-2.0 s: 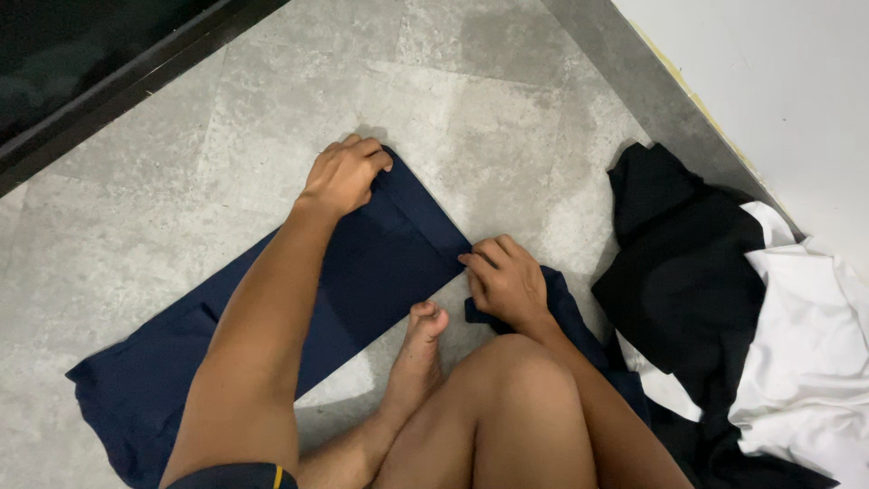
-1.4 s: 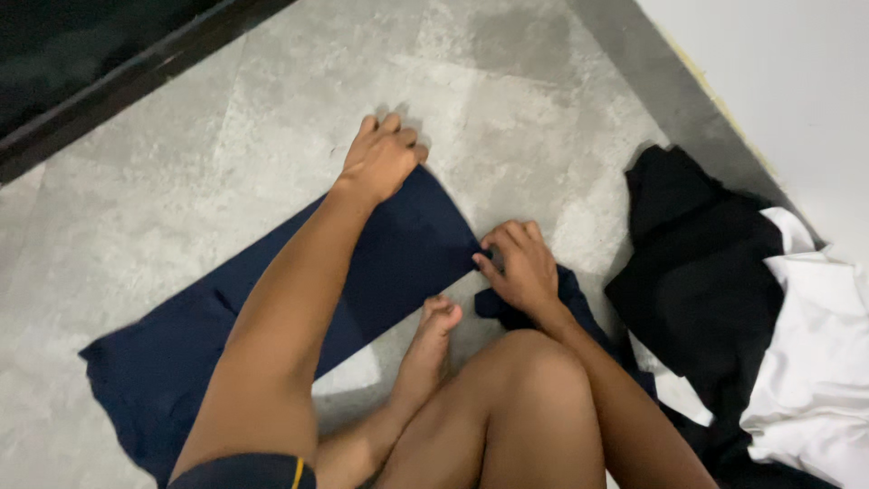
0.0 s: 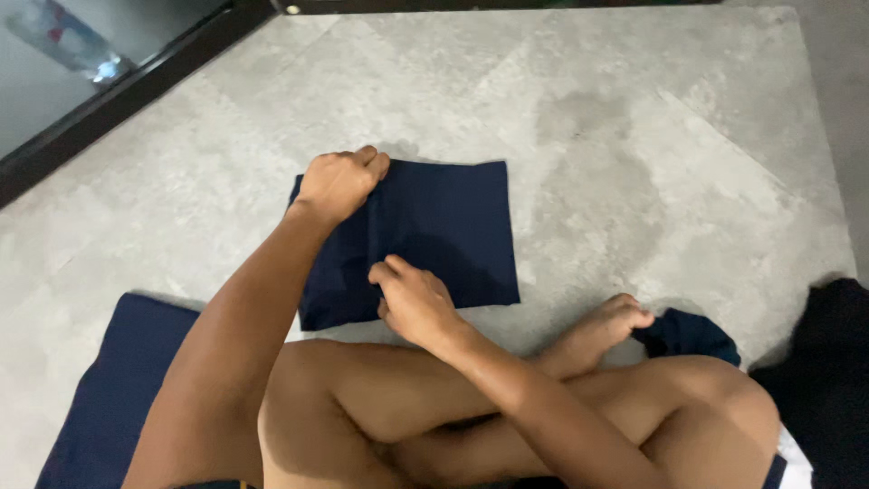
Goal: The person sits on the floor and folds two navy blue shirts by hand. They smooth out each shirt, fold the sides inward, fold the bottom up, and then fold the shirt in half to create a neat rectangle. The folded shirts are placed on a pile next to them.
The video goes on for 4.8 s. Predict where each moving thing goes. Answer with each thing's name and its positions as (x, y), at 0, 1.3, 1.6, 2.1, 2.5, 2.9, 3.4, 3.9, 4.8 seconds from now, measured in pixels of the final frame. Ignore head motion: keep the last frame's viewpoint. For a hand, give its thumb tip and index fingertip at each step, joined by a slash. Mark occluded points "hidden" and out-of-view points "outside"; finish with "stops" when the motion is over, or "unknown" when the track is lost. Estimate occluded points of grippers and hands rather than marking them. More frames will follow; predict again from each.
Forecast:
navy blue T-shirt: (407, 242) (379, 246) (373, 248) (375, 248) (380, 244) (416, 222) (432, 215) (426, 220) (54, 440)
left hand: (377, 174)/(375, 171) (299, 284)/(287, 278) (279, 278)/(305, 242) (277, 300)/(314, 253) (287, 270)/(317, 253) (314, 221)/(316, 234) (363, 229)/(338, 182) (354, 236)/(353, 190) outside
right hand: (384, 301)/(375, 281) (473, 304)/(469, 290) (487, 287)/(463, 257) (482, 281)/(448, 255) (483, 256)/(460, 257) (549, 216)/(524, 201) (517, 227)/(524, 190) (505, 231)/(511, 187) (158, 326)/(101, 290)

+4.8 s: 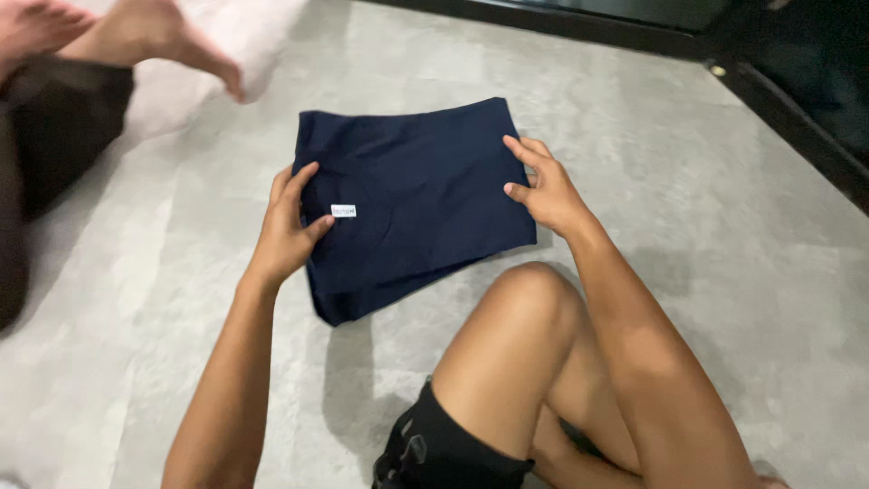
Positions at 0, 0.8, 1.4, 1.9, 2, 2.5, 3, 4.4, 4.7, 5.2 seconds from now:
navy blue T-shirt: (418, 194) (387, 221) (393, 224) (390, 225) (394, 237) stops
left hand: (331, 222)/(316, 164) (314, 261)/(290, 225) (327, 263)/(300, 224) (336, 251)/(298, 220) (354, 261)/(324, 213) (447, 228)/(424, 189) (830, 450)/(862, 406) outside outside outside
right hand: (507, 188)/(508, 136) (469, 220)/(455, 186) (487, 218)/(473, 189) (486, 219)/(481, 193) (497, 211)/(493, 190) (587, 243)/(589, 222) outside outside outside outside

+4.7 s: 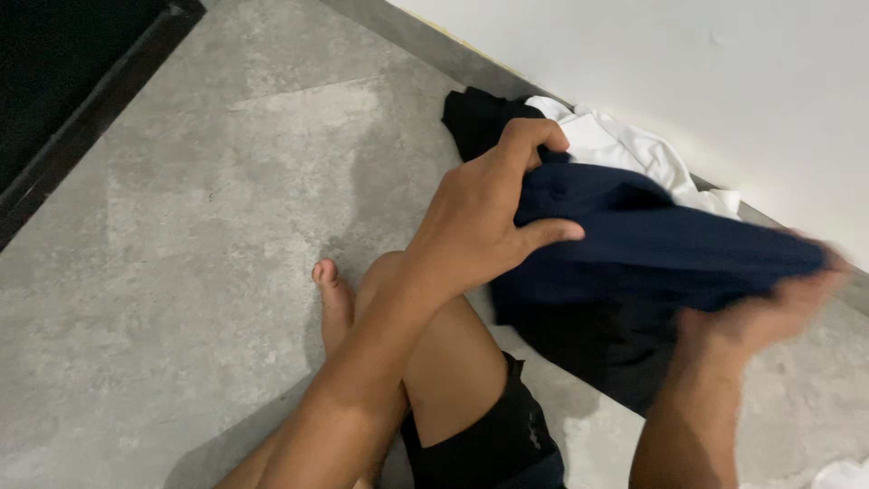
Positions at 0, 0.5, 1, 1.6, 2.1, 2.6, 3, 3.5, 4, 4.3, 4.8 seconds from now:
navy blue T-shirt: (638, 247) (573, 238) (570, 233) (574, 249) (565, 213) (209, 258) (181, 249) (171, 400) (198, 431) (164, 348) (175, 339)
left hand: (582, 235)/(559, 150) (525, 257)/(529, 216) (545, 293)/(560, 253) (536, 209)/(571, 160) (444, 158)/(484, 112) outside outside outside outside (78, 475)/outside outside
right hand: (704, 252)/(712, 238) (600, 283)/(623, 265) (583, 254)/(600, 244) (609, 244)/(605, 236) (717, 289)/(719, 236) (464, 177)/(426, 134) (475, 152)/(448, 142) (327, 291)/(289, 275) (243, 227)/(237, 221) (248, 247)/(215, 180) (314, 267)/(312, 231)

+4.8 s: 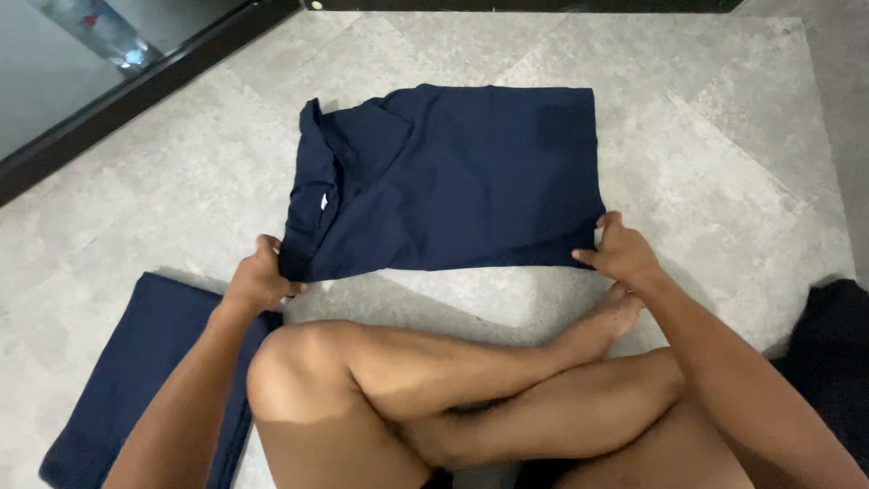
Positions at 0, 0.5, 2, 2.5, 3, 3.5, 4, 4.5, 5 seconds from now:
navy blue T-shirt: (448, 183) (439, 185) (435, 207) (442, 205) (458, 222) (461, 224) (463, 228) (463, 228) (455, 229)
left hand: (307, 290)/(276, 252) (311, 275)/(270, 262) (269, 314)/(280, 278) (267, 298)/(286, 287) (261, 250)/(263, 244) (269, 275)/(267, 229) (311, 260)/(305, 265) (294, 258)/(290, 248) (291, 254)/(263, 225)
right hand: (577, 253)/(605, 229) (597, 263)/(627, 214) (604, 247)/(602, 241) (618, 254)/(604, 249) (630, 229)/(630, 233) (633, 257)/(636, 252) (610, 268)/(620, 260) (630, 242)/(640, 243) (625, 223)/(639, 225)

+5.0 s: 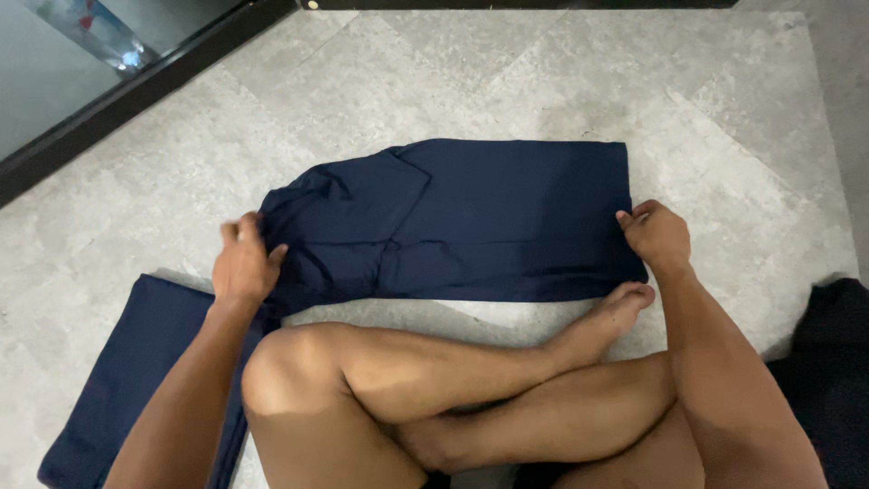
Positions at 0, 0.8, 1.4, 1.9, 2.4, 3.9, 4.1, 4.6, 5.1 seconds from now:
navy blue T-shirt: (451, 223) (454, 217) (449, 208) (452, 217) (455, 215) (461, 176) (459, 177) (462, 193) (469, 203)
left hand: (284, 249)/(256, 220) (299, 158)/(260, 132) (308, 284)/(285, 238) (307, 307)/(286, 294) (336, 232)/(341, 195) (316, 206)/(283, 193) (324, 280)/(293, 238) (275, 252)/(272, 251) (329, 222)/(322, 191)
right hand: (624, 216)/(637, 218) (617, 210)/(630, 217) (650, 201)/(648, 201) (634, 273)/(654, 276) (585, 200)/(585, 174) (636, 201)/(658, 204) (632, 236)/(657, 241) (656, 241)/(661, 224) (635, 224)/(626, 205)

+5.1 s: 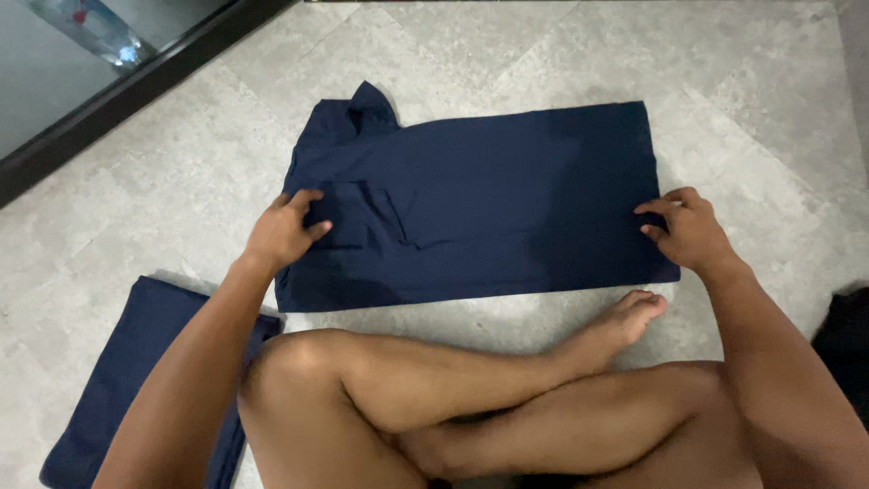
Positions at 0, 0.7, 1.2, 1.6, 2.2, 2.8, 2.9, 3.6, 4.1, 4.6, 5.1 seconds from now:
navy blue T-shirt: (472, 206) (473, 204) (455, 206) (443, 214) (451, 215) (455, 211) (458, 209) (469, 214) (479, 199) (503, 166) (490, 168)
left hand: (327, 226)/(320, 195) (329, 227)/(300, 196) (298, 288)/(285, 287) (292, 281)/(278, 279) (292, 283)/(280, 285) (297, 316)/(283, 314) (293, 320)/(281, 313) (286, 285)/(268, 301) (338, 184)/(331, 149) (363, 163)/(343, 129) (328, 237)/(302, 219)
right hand: (645, 229)/(636, 208) (625, 217)/(631, 194) (409, 208)/(407, 200) (384, 198)/(387, 195) (394, 211)/(398, 182) (639, 243)/(658, 227) (657, 260)/(677, 251) (668, 257)/(684, 241) (613, 201)/(611, 161) (642, 187)/(644, 144) (655, 206)/(667, 200)

